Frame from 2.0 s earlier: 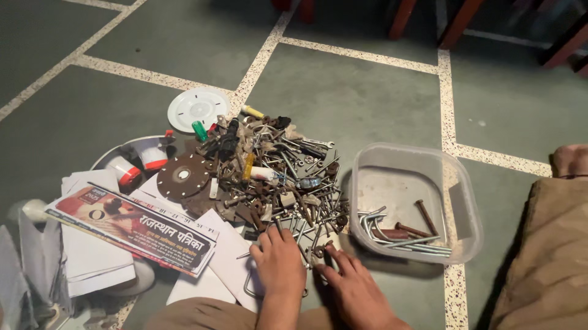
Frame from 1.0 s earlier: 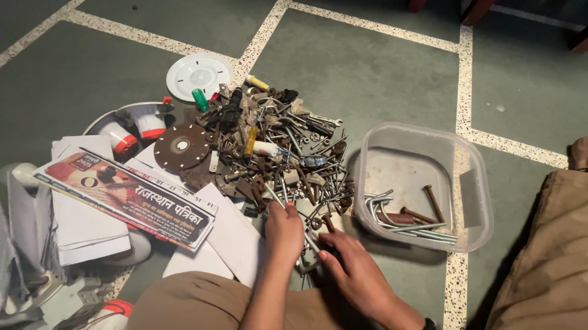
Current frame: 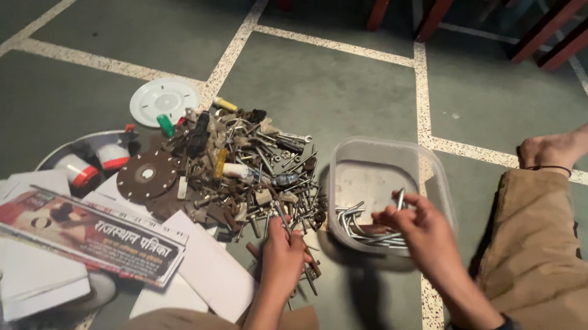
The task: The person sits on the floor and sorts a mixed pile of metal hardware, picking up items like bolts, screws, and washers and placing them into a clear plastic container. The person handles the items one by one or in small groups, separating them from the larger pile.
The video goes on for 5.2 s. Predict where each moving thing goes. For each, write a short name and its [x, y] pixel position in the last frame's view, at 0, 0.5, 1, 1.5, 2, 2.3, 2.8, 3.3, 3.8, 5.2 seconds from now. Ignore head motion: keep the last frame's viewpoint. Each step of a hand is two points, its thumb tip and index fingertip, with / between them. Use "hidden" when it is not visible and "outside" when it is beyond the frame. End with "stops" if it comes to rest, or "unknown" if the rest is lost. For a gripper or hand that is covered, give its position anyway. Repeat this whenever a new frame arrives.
silver bent-end bolt: [400, 204] [389, 211] [385, 214] hidden hidden hidden hidden hidden hidden hidden
silver bent-end bolt: [285, 226] [292, 225] [299, 230] [380, 209] [382, 209] [382, 210] hidden hidden hidden hidden
long silver J-hook bolt: hidden hidden hidden hidden hidden hidden hidden hidden [250, 126] [262, 182]
left hand: [297, 233]/[290, 223] [300, 233]/[299, 224] [299, 237]/[296, 227] [361, 240]/[376, 216] [377, 234]/[379, 235] [382, 232]/[392, 226] [262, 222]/[252, 208] [221, 182]/[233, 172] [194, 181]/[217, 166] [258, 180]/[270, 169]
right hand: [390, 206]/[389, 199] [361, 228]/[367, 213] [364, 230]/[360, 215] [414, 219]/[405, 208] [421, 221]/[414, 214] [414, 229]/[406, 217] [349, 224]/[341, 213] [272, 172]/[269, 144] [256, 127]/[253, 118] [279, 204]/[277, 192]

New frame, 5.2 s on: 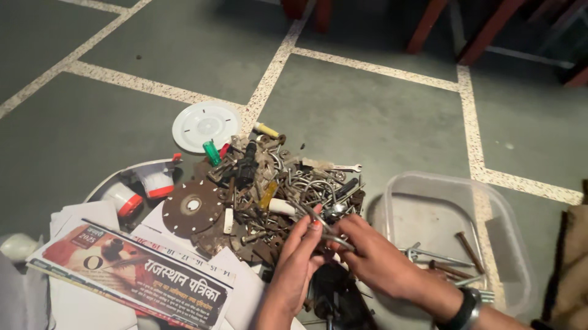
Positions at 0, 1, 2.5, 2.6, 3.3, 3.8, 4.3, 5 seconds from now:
long silver J-hook bolt: [317, 225] [315, 236] [370, 279] [407, 276] [501, 284] [487, 286] stops
silver J-hook bolt: hidden hidden [357, 304] [391, 318] [427, 263] [424, 264] hidden hidden
left hand: [315, 225]/[323, 208] [320, 235]/[326, 217] [396, 309]/[337, 241] [412, 328]/[366, 251] outside/[437, 287] outside/[435, 288] [446, 292]/[429, 279] [451, 285]/[430, 274]
right hand: [337, 251]/[333, 236] [321, 278]/[320, 260] [391, 307]/[383, 288] [424, 318]/[420, 298] [486, 292]/[487, 278] [472, 285]/[461, 274] [467, 287]/[455, 274] [471, 287]/[463, 278]

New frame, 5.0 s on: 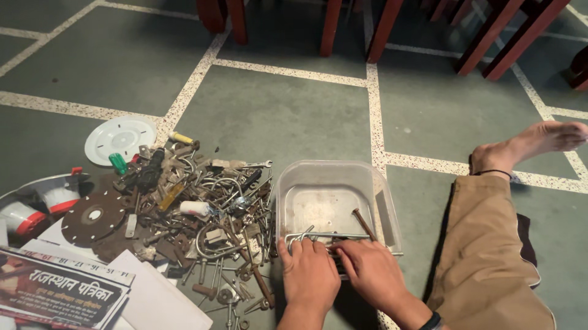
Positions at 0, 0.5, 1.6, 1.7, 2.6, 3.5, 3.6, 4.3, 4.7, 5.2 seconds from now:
silver curved hook bolt: [207, 252] [207, 252] [210, 256] [209, 260] [222, 238] [218, 234] [223, 237] [302, 238] [317, 236] [325, 249]
small white block with red print: [195, 208] [195, 208] [195, 208] [195, 208] [195, 208] [199, 210] [206, 214] [236, 268] stops
left hand: [329, 256]/[317, 250] [328, 257]/[315, 250] [196, 253]/[191, 245] [201, 256]/[191, 250] [220, 239]/[213, 237] [219, 236]/[226, 233] [224, 242]/[230, 238] [310, 241]/[313, 245] [321, 233]/[315, 231] [320, 254]/[305, 220]
right hand: [341, 254]/[338, 248] [340, 253]/[337, 249] [251, 237]/[246, 235] [241, 232]/[237, 222] [222, 196]/[234, 175] [226, 272]/[202, 254] [239, 279]/[223, 266] [355, 256]/[353, 230] [347, 258]/[339, 245] [348, 258]/[340, 247]

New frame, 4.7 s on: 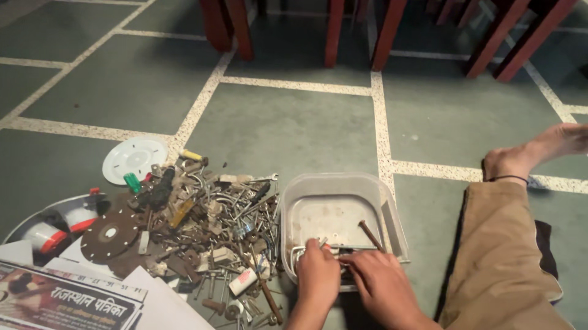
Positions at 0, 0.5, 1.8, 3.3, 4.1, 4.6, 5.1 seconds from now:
silver curved hook bolt: [323, 248] [332, 261] hidden hidden hidden hidden hidden
left hand: [326, 245]/[321, 243] [325, 267]/[310, 233] [333, 259]/[310, 229] [335, 260]/[312, 234] stops
right hand: [352, 272]/[344, 258] [353, 271]/[345, 260] [385, 261]/[381, 256] [370, 246]/[386, 201] [350, 274]/[341, 258] [350, 277]/[339, 264] [349, 278]/[340, 266]

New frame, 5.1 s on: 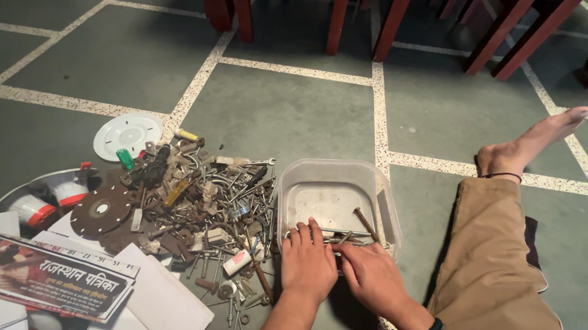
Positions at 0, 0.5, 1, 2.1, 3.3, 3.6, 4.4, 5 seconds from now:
pair of silver J-hook bolts: hidden hidden hidden [206, 180] [215, 183] [216, 193] [231, 230] [309, 229]
left hand: [328, 247]/[309, 219] [328, 247]/[309, 219] [337, 247]/[313, 199] [159, 203]/[182, 193] [166, 195]/[185, 188] [195, 200]/[210, 194] [225, 217]/[215, 204] [303, 209]/[292, 194]
right hand: [344, 262]/[335, 249] [343, 260]/[334, 249] [349, 252]/[343, 222] [226, 197]/[216, 180] [229, 192]/[237, 186] [225, 203]/[223, 188] [254, 246]/[243, 228] [318, 256]/[310, 231]

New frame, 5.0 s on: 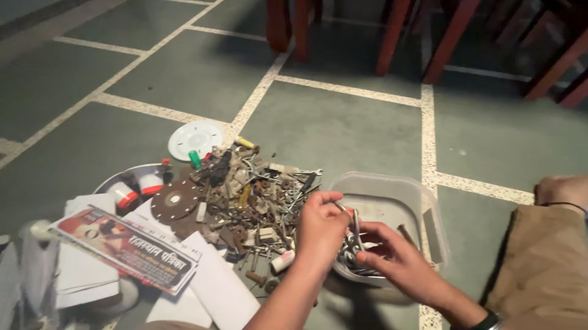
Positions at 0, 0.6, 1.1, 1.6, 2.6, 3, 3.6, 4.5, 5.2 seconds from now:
pair of silver J-hook bolts: [355, 229] [374, 223] [379, 248] [367, 252] [372, 251] stops
left hand: [350, 211]/[340, 197] [363, 227]/[341, 207] [366, 254]/[353, 241] [358, 267]/[360, 259] [349, 326]/[350, 308] outside [349, 304]/[343, 297] [330, 263]/[340, 248] [288, 328]/[271, 275]
right hand: [361, 255]/[355, 232] [408, 237]/[404, 224] [402, 234]/[408, 228] [379, 262]/[373, 252] outside outside [376, 319]/[370, 322] [420, 267]/[407, 263] [299, 310]/[290, 272]

